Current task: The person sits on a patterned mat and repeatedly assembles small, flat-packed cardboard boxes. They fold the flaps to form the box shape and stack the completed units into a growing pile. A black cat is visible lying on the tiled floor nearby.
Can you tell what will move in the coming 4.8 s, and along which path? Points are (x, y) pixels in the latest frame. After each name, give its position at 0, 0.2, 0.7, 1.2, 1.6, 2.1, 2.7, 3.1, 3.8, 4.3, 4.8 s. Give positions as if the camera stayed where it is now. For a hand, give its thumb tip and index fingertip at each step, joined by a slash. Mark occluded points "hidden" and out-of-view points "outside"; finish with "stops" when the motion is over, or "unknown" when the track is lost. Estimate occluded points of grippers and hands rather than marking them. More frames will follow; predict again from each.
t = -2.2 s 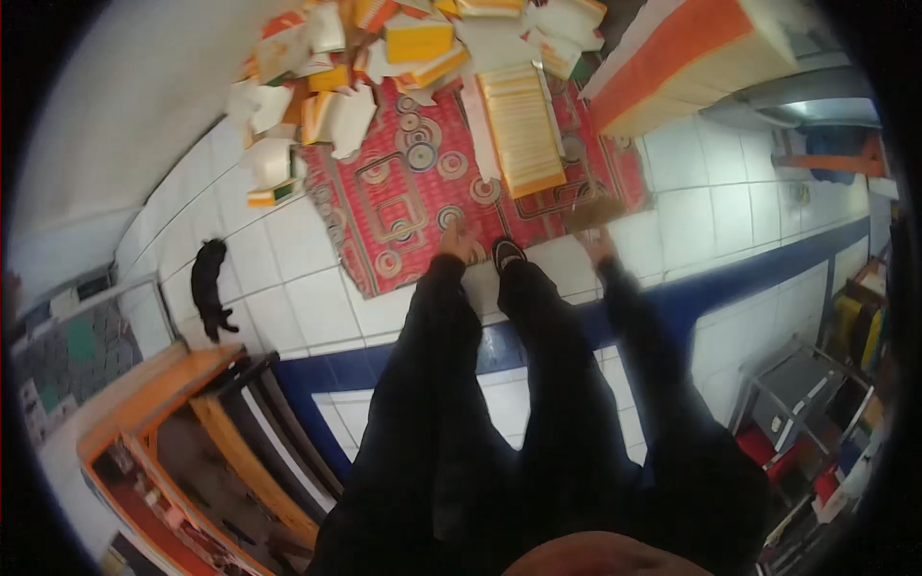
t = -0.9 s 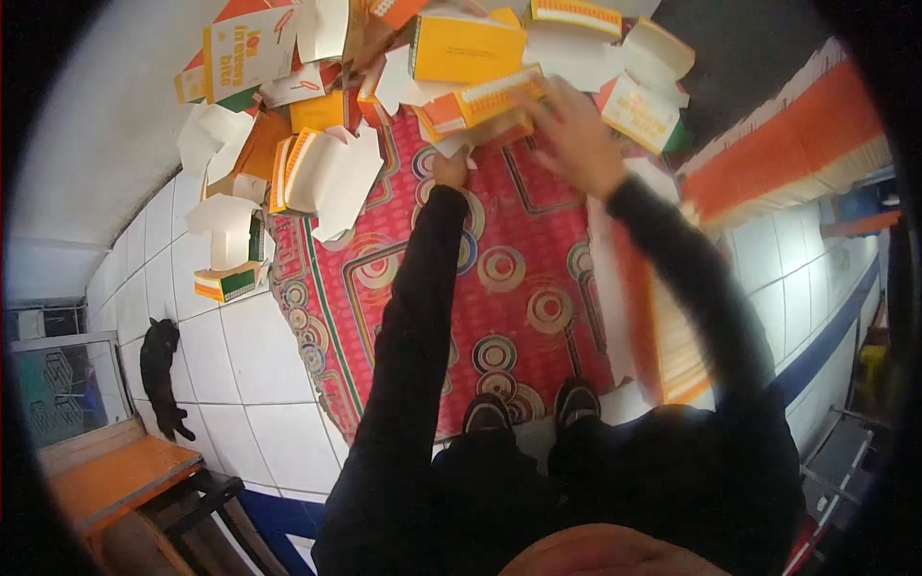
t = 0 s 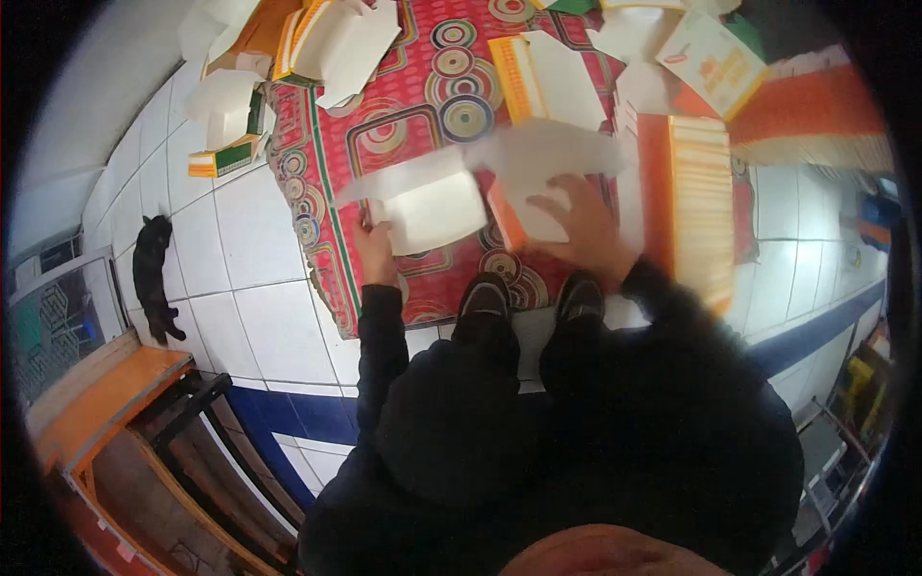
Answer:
open carton with white interior: (425, 202) (389, 200) (460, 210) (469, 216) (493, 202) (427, 201) (417, 192) hidden hidden hidden hidden
orange-sided carton with white interior: (547, 187) (560, 168) (567, 198) (496, 201) (503, 208) (449, 188) (445, 183) hidden hidden hidden hidden
yellow and orange carton with white lid: (545, 79) (545, 79) (545, 79) (545, 79) (545, 79) (545, 79) (600, 88) (508, 167) (504, 166) (503, 169) (511, 166)
left hand: (388, 223)/(358, 209) (357, 230)/(349, 213) (412, 213)/(414, 202) (445, 209)/(444, 197) (445, 203)/(441, 194) (398, 207)/(385, 195) (398, 196)/(384, 185) (449, 182)/(445, 173) (448, 182)/(448, 174) (437, 183)/(451, 180) (456, 185)/(439, 169)
right hand: (538, 236)/(533, 195) (578, 194)/(603, 182) (605, 182)/(603, 161) (547, 174)/(552, 163) (551, 179)/(547, 165) (581, 152)/(565, 165) (595, 136)/(605, 110) (572, 149)/(571, 122) (563, 137)/(563, 113) (541, 145)/(551, 126) (548, 139)/(549, 140)

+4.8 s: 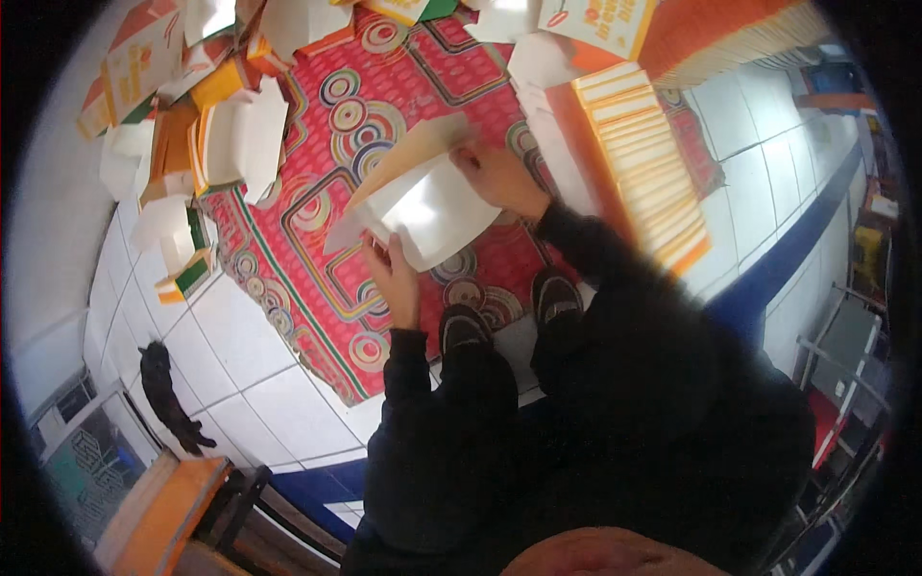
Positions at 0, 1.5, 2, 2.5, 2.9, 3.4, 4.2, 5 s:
yellow and orange carton with white lid: (429, 202) (329, 243) (368, 228) hidden hidden hidden hidden hidden
printed white carton with green side: (602, 23) (402, 148) (477, 120) (442, 200) (434, 202) (439, 202) (373, 203) (335, 225)
yellow and green carton with white interior: (504, 17) (504, 17) (504, 17) (504, 17) (504, 17) (504, 17) (504, 17) (436, 100)
left hand: (391, 236)/(372, 224) (313, 289)/(311, 278) (337, 271)/(326, 260) (400, 236)/(392, 217) (392, 236)/(396, 218) (383, 235)/(376, 218) (342, 261)/(323, 244) (317, 271)/(299, 260)
right hand: (458, 158)/(463, 157) (427, 93)/(436, 50) (523, 84)/(513, 66) (491, 143)/(490, 119) (479, 149)/(482, 130) (474, 155)/(478, 144) outside (500, 108)/(501, 86)

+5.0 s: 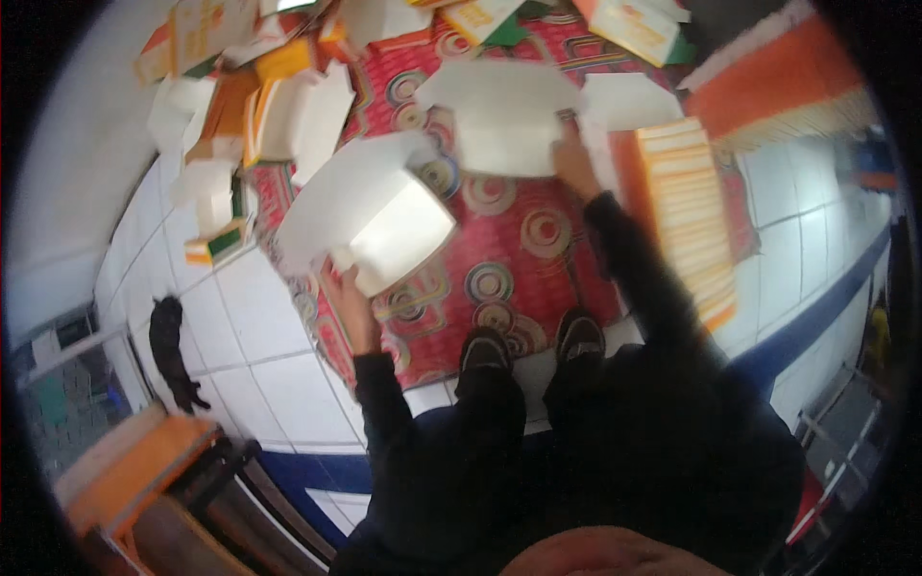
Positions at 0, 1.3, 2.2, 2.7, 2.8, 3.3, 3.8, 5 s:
yellow and green carton with white interior: (504, 127) (487, 203) (498, 213) (493, 214) (498, 215) (481, 217) (524, 200) hidden
yellow-striped carton with white interior: (303, 118) (303, 118) (303, 118) (304, 122) (309, 119) (323, 237) (331, 197) (524, 160)
yellow-striped carton with white interior: (252, 127) (252, 127) (252, 127) (256, 120) (262, 113) hidden hidden (362, 280)
left hand: (355, 268)/(338, 253) (424, 228)/(418, 211) (428, 233)/(425, 222) (272, 145)/(252, 139) (262, 150)/(249, 142) (281, 279)/(282, 289) (353, 293)/(319, 276) (432, 206)/(423, 199)
right hand: (559, 142)/(564, 120) (539, 159)/(531, 148) (538, 172)/(547, 167) (561, 177)/(570, 172) (566, 177)/(573, 169) (541, 194)/(547, 181) (493, 293)/(462, 255) (569, 124)/(562, 111)

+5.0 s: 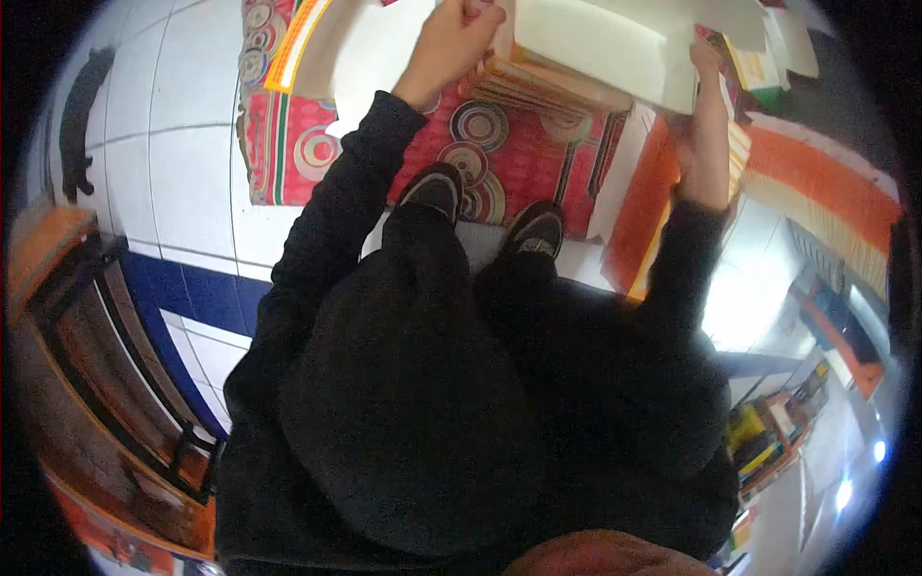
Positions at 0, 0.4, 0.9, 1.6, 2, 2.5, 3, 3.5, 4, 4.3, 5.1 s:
yellow-striped carton with white interior: (605, 43) (672, 43) (592, 53) (581, 63) (576, 66) (588, 55) hidden hidden hidden hidden hidden
yellow-striped carton with white interior: (339, 50) (339, 50) (339, 50) (339, 50) (339, 50) (259, 28) outside (589, 47) (569, 44) (565, 66) (572, 105)
left hand: (502, 8)/outside outside (494, 34)/(494, 7) (494, 47)/(496, 15) (501, 43)/(499, 19) (205, 51)/(197, 41) (615, 31)/outside (480, 32)/(475, 13) (484, 44)/(483, 13) (481, 53)/(480, 21) (361, 32)/(372, 21)
right hand: (696, 50)/(681, 38) (733, 61)/(706, 42) (676, 58)/(674, 44) (651, 66)/(644, 55) (641, 59)/(640, 62) (646, 71)/(661, 65) (675, 88)/(695, 54) (703, 94)/(701, 65) (669, 73)/(665, 53) (653, 68)/(655, 58) (651, 83)/(649, 79)

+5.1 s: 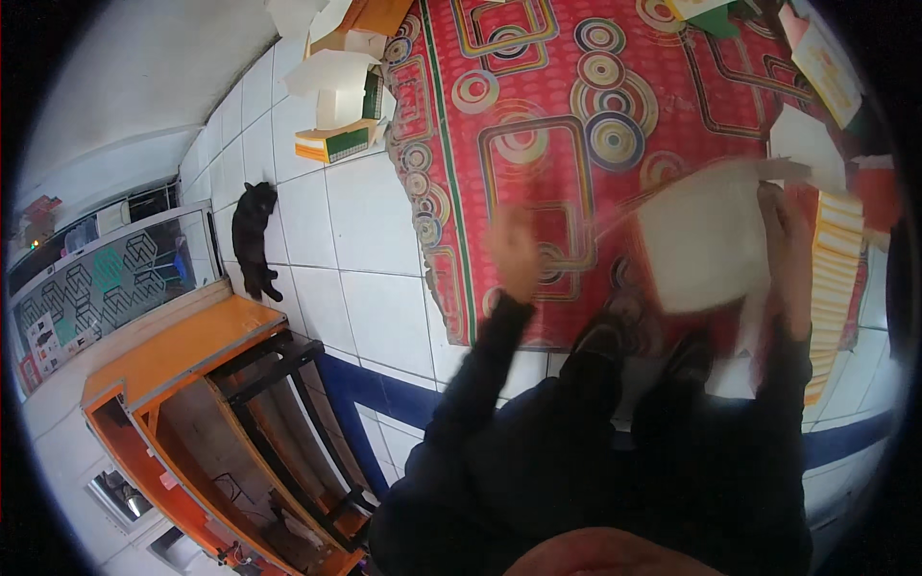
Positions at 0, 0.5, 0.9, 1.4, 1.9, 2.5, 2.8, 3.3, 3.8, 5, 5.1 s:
green-sided carton with white interior: (343, 105) (333, 133) (483, 295) (526, 302) (521, 274) (483, 303) (570, 357) (704, 192) (710, 222) (724, 271) (758, 316)
yellow carton with white interior: (311, 145) (299, 193) (359, 155) (359, 155) (359, 155) (359, 155) (359, 155) (359, 155) (359, 155) (301, 162) (511, 119)
left hand: (514, 214)/(520, 201) (344, 188)/(336, 188) (529, 315)/(515, 316) (555, 274)/(562, 273) (558, 258)/(573, 264) (495, 286)/(510, 275) (392, 516)/(427, 497) (603, 217)/(594, 192) (617, 241)/(610, 201) (352, 183)/(310, 207) (484, 219)/(403, 256)
right hand: (763, 198)/(762, 186) (777, 227)/(785, 210) (539, 271)/(554, 263) (551, 249)/(561, 257) (562, 243)/(571, 250) (508, 295)/(508, 256) (710, 289)/(674, 199) (775, 166)/(758, 135) (775, 194)/(752, 165) (801, 220)/(808, 176) (889, 252)/(859, 164)

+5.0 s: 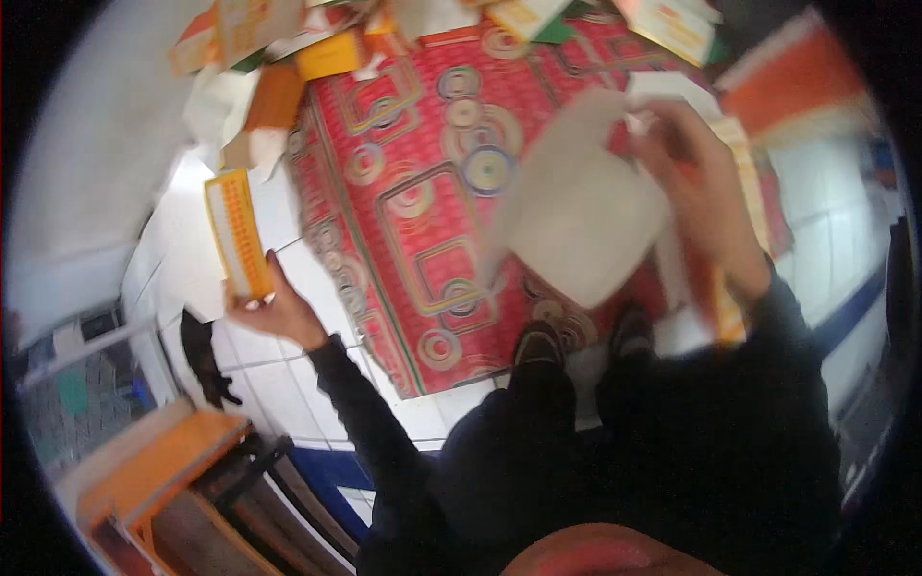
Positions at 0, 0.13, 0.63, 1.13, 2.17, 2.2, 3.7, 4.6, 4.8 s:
green-sided carton with white interior: (583, 216) (613, 225) (613, 225) hidden hidden hidden hidden hidden hidden
yellow carton with white interior: (230, 238) (355, 150) (641, 203) (582, 216) (470, 237) (470, 231) (436, 220) hidden hidden
printed white carton with green side: (530, 19) (530, 19) (530, 19) (530, 19) (530, 19) (556, 2) (595, 99) (540, 176) (544, 185)
left hand: (275, 255)/(244, 282) (371, 242)/(310, 272) (547, 310)/(526, 305) (519, 267)/(500, 241) (405, 279)/(393, 246) (399, 281)/(385, 248) (378, 270)/(361, 243) (470, 219)/(455, 193) (467, 224)/(451, 197)
right hand: (641, 146)/(637, 110) (705, 101)/(655, 63) (702, 115)/(683, 104) (622, 143)/(618, 140) (570, 40)/(571, 51) (565, 37)/(566, 48) (642, 87)/(646, 67) (608, 122)/(598, 104) (607, 128)/(599, 115)

